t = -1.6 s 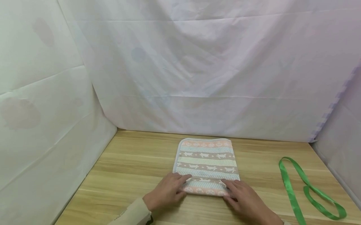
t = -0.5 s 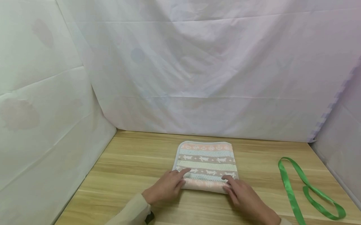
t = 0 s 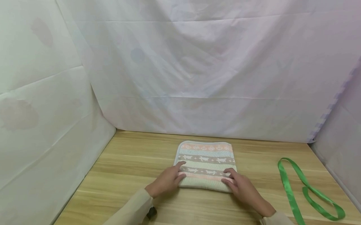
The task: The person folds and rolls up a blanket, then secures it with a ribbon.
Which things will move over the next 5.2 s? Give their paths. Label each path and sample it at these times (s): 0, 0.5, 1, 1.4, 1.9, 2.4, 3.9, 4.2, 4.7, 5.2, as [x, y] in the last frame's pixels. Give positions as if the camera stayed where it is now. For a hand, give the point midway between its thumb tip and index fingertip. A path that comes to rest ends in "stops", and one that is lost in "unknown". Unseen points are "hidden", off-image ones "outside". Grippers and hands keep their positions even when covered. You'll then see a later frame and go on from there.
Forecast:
right hand: [224, 179] [223, 176] [223, 177] [223, 177] [223, 178] [222, 183] [222, 181] [222, 179] [221, 175] [221, 171]

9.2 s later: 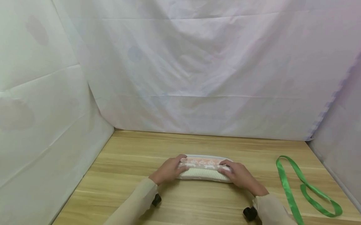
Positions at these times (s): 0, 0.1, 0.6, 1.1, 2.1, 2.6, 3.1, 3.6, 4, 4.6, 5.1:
pastel striped blanket: [204, 168] [204, 168] [204, 168] [204, 168] [204, 170] [204, 171] [205, 171] [206, 171] [206, 171] [206, 168] [205, 154]
left hand: [189, 164] [188, 163] [188, 164] [192, 165] [192, 169] [192, 165] [194, 165] [200, 167] [201, 171] [196, 166] [193, 151]
right hand: [220, 169] [220, 169] [220, 170] [217, 173] [219, 175] [219, 168] [217, 167] [213, 171] [216, 173] [219, 167] [219, 152]

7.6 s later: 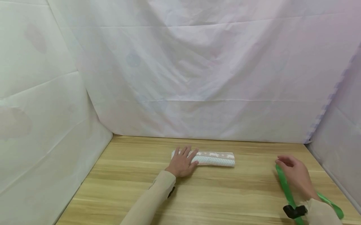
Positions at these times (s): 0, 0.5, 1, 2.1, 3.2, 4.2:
green satin ribbon: [293, 185] [291, 184] [287, 185] [257, 183] [219, 185] [210, 182]
right hand: [280, 159] [283, 164] [278, 166] [244, 164] [232, 182] [252, 179]

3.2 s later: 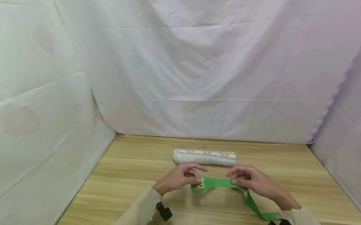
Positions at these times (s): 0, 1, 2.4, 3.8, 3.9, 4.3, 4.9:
green satin ribbon: [220, 182] [210, 181] [209, 177] stops
left hand: [205, 177] [171, 176] [140, 166] [136, 167] [136, 167] [142, 159] [172, 156]
right hand: [232, 181] [253, 178] [278, 176] [280, 181] [280, 181] [269, 175] [241, 165]

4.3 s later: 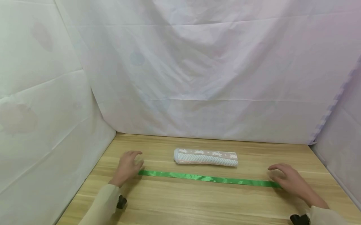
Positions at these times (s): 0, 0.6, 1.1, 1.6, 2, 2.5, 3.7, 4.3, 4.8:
pastel striped blanket: [205, 157] [205, 157] [206, 157] [206, 157] [206, 156] [204, 155] [203, 162] [210, 166] [215, 170]
left hand: [142, 159] [173, 156] [194, 156] [198, 156] [196, 153] [195, 150] [196, 152] [208, 154] [216, 155]
right hand: [271, 175] [243, 166] [228, 159] [222, 157] [221, 155] [220, 156] [214, 178] [213, 186] [210, 193]

